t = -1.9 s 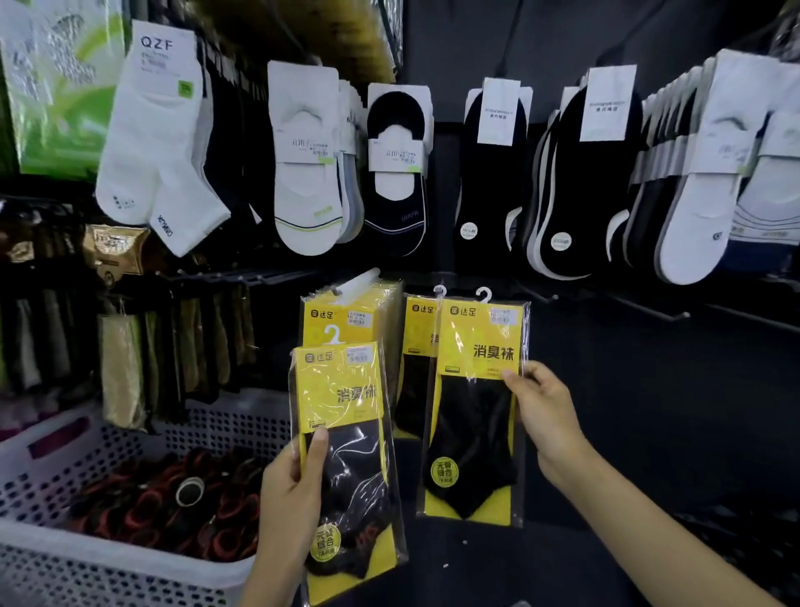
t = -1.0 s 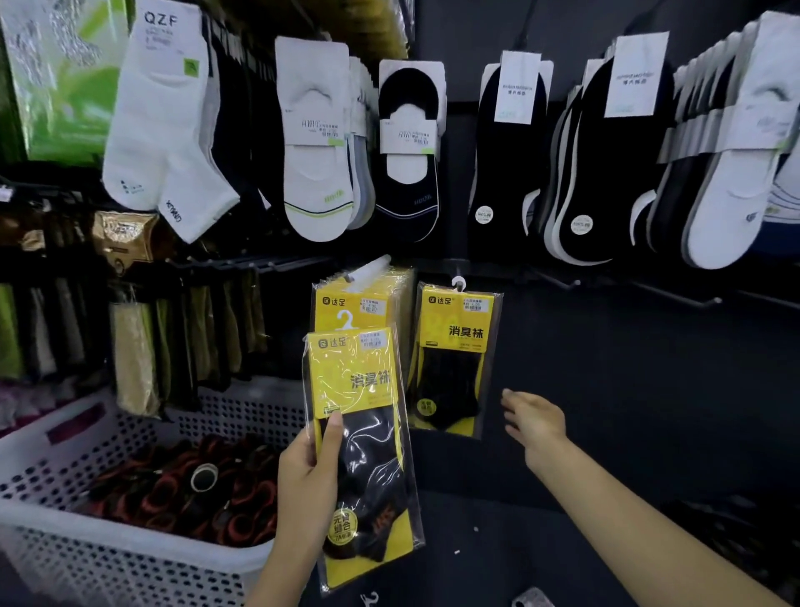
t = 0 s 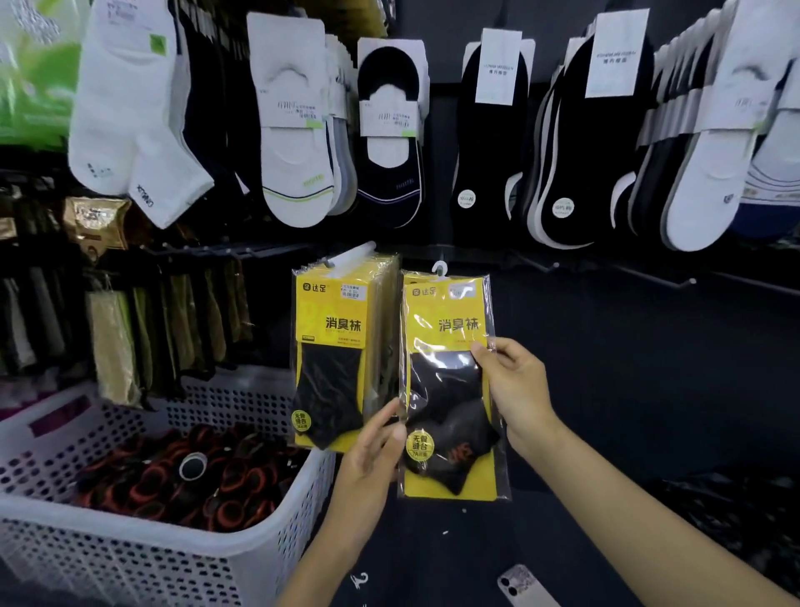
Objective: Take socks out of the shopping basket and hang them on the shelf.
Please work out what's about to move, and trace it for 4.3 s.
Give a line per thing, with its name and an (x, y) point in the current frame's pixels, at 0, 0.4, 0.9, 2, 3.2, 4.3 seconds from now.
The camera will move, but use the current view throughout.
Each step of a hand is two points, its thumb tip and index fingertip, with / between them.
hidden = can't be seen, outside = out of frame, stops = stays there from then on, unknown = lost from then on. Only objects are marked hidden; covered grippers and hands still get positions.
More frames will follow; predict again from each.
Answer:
yellow pack of black socks with red logo: (450, 388) (443, 365) (443, 365) (443, 365) (443, 365) hidden
yellow pack of black socks with white logo: hidden hidden outside outside (440, 447) (441, 354)
yellow pack of white socks with green logo: hidden hidden hidden hidden (373, 446) (325, 443)
left hand: (408, 433)/(407, 399) (430, 470)/(399, 432) outside outside (400, 437)/(384, 411) (321, 409)/(338, 402)
right hand: (472, 344)/(470, 345) (488, 412)/(487, 409) outside outside (462, 421)/(464, 418) (462, 362)/(473, 365)

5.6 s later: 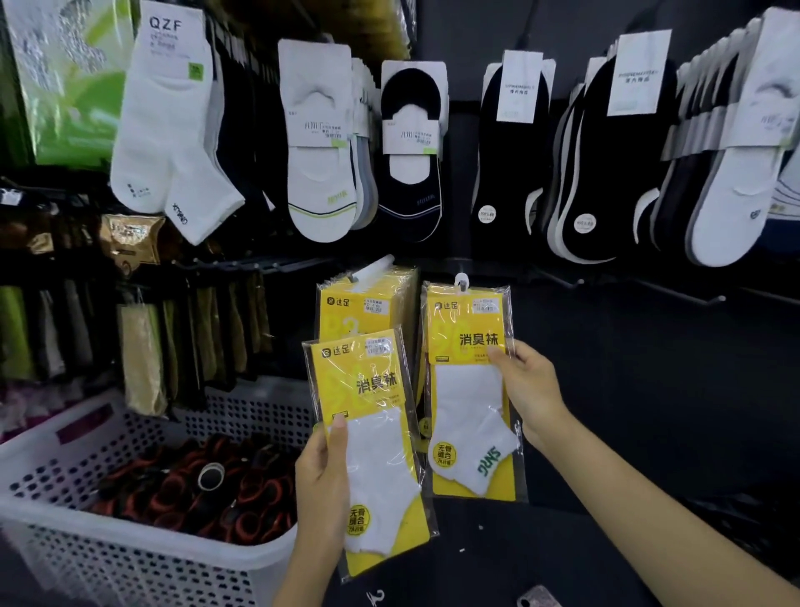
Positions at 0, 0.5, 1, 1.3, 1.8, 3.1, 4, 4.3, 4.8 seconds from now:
yellow pack of white socks with green logo: (472, 394) (448, 372) (448, 372) hidden hidden hidden hidden hidden hidden
yellow pack of plain white socks: (370, 451) (398, 453) (484, 402) (465, 404) (450, 366) stops
yellow pack of white socks with green logo: hidden hidden hidden hidden hidden outside outside outside (575, 498)
yellow pack of grey socks: hidden hidden hidden hidden hidden hidden outside outside (480, 505)
left hand: (340, 419)/(343, 454) (368, 417)/(380, 443) (457, 434)/(437, 399) (435, 437)/(423, 399) (446, 530)/(427, 501) outside outside (605, 601)/(591, 582) (509, 478)/(483, 438)
right hand: (488, 346)/(480, 345) (467, 417)/(459, 420) (509, 389)/(506, 386) (490, 384)/(484, 381) (529, 519)/(531, 504) outside outside outside (577, 460)/(571, 440)

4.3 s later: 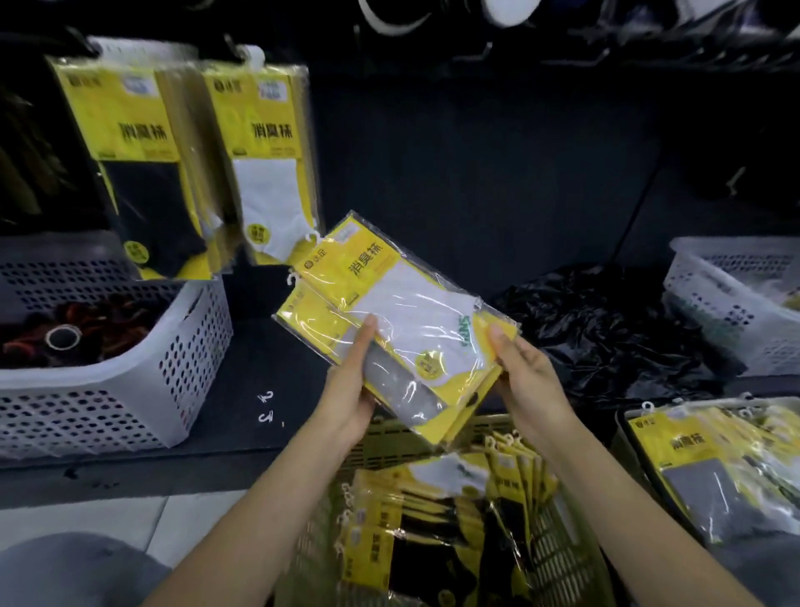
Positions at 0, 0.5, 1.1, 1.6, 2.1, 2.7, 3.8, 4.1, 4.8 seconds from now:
yellow pack of white socks with green logo: (406, 309) (267, 195) (219, 155) (248, 148) (116, 12) (116, 12) hidden hidden hidden
yellow pack of grey socks: (375, 369) (197, 225) (20, 118) (26, 136) (110, 171) (250, 184) (184, 54) (184, 54) hidden
yellow pack of black socks with red logo: hidden hidden hidden hidden hidden (135, 213) (191, 242) (225, 237) (275, 191)
yellow pack of plain black socks: hidden hidden hidden hidden hidden hidden (144, 190) (182, 224) (156, 240)
left hand: (380, 322)/(388, 323) (280, 234)/(271, 214) (69, 112)/(98, 163) (60, 126)/(96, 167) (147, 158)/(171, 180) (86, 153)/(122, 164) (153, 175)/(162, 169) (126, 165)/(157, 168) (50, 160)/(101, 177)
right hand: (488, 330)/(468, 331) (354, 217)/(353, 205) (287, 136)/(279, 134) (291, 132)/(297, 150) (199, 146)/(204, 149) (304, 143)/(295, 141) (228, 166)/(233, 180) (254, 166)/(253, 162) (283, 120)/(280, 121)

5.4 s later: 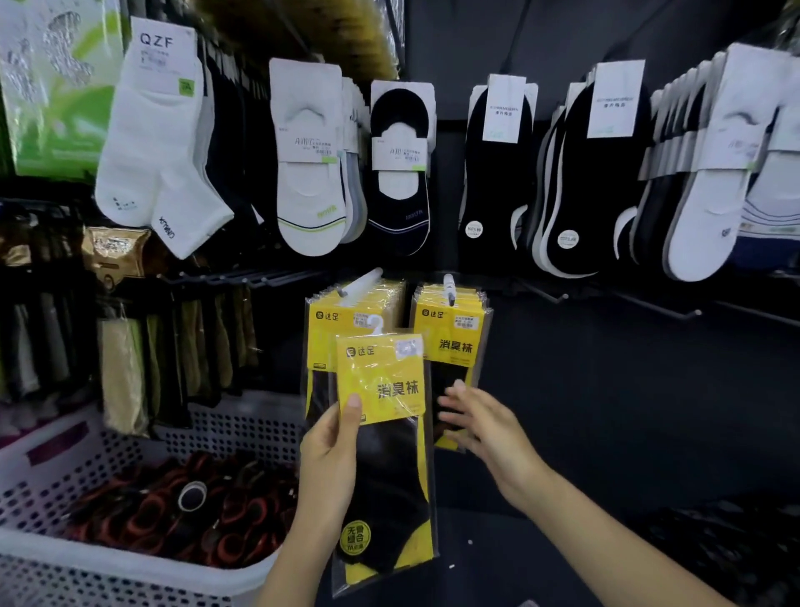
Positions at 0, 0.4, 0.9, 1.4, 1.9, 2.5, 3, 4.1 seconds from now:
yellow pack of plain black socks: (384, 457) (461, 447) (451, 413) (439, 374) stops
yellow pack of black socks with yellow logo: hidden hidden hidden hidden outside outside outside (442, 459)
left hand: (357, 396)/(377, 392) (425, 427)/(426, 396) (419, 427)/(408, 394) (448, 530)/(429, 515) outside outside outside (382, 440)/(374, 417)
right hand: (454, 386)/(441, 390) (485, 390)/(477, 380) (462, 356)/(459, 361) (528, 499)/(523, 498) outside outside outside (542, 471)/(519, 462)

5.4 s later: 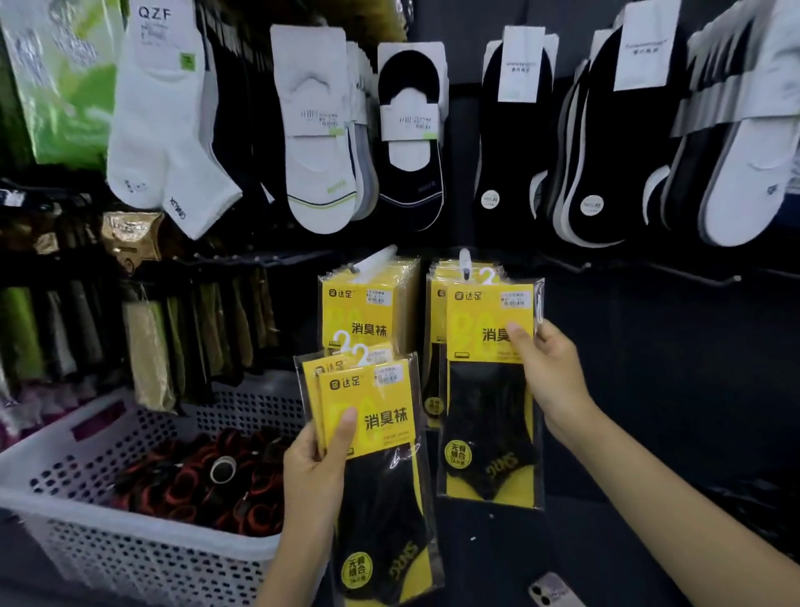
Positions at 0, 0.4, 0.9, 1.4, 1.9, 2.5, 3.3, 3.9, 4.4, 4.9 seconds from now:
yellow pack of black socks with yellow logo: (491, 392) (463, 361) (464, 343) (464, 343) hidden hidden hidden hidden hidden hidden
yellow pack of black socks with yellow logo: (380, 482) (372, 475) (399, 499) (487, 432) (470, 379) hidden hidden hidden hidden hidden
yellow pack of black socks with yellow logo: (315, 394) (305, 392) (341, 411) (382, 469) (388, 443) (478, 384) (449, 358) stops
left hand: (351, 414)/(357, 404) (343, 410)/(350, 403) (385, 428)/(377, 417) (349, 416)/(373, 410) (352, 389)/(371, 387) (463, 324)/(471, 320) (451, 395)/(415, 383) outside outside outside
right hand: (510, 322)/(502, 319) (484, 313)/(491, 325) (442, 414)/(434, 417) (517, 355)/(509, 354) (488, 307)/(489, 318) (514, 312)/(510, 309) (597, 492)/(594, 487) outside outside outside

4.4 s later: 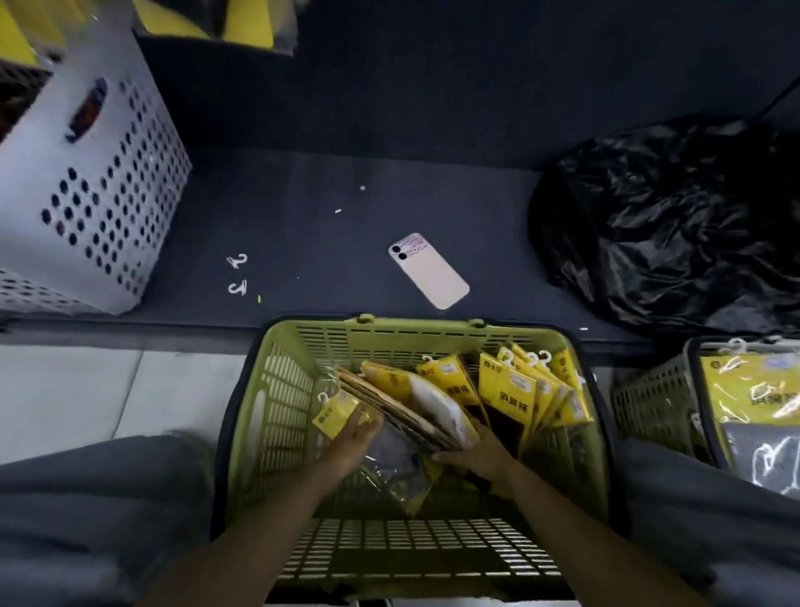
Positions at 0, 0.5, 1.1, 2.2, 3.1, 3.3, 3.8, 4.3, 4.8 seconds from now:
yellow pack of white socks with green logo: (431, 403) (437, 421) hidden hidden hidden hidden hidden hidden hidden
bunch of yellow packs of black socks: (394, 413) (397, 463) (251, 276) hidden hidden hidden hidden hidden hidden
left hand: (380, 413)/(365, 401) (390, 440)/(394, 452) (221, 207)/(267, 200) unknown
right hand: (434, 457)/(446, 423) (451, 456)/(457, 440) (519, 298)/(480, 265) unknown

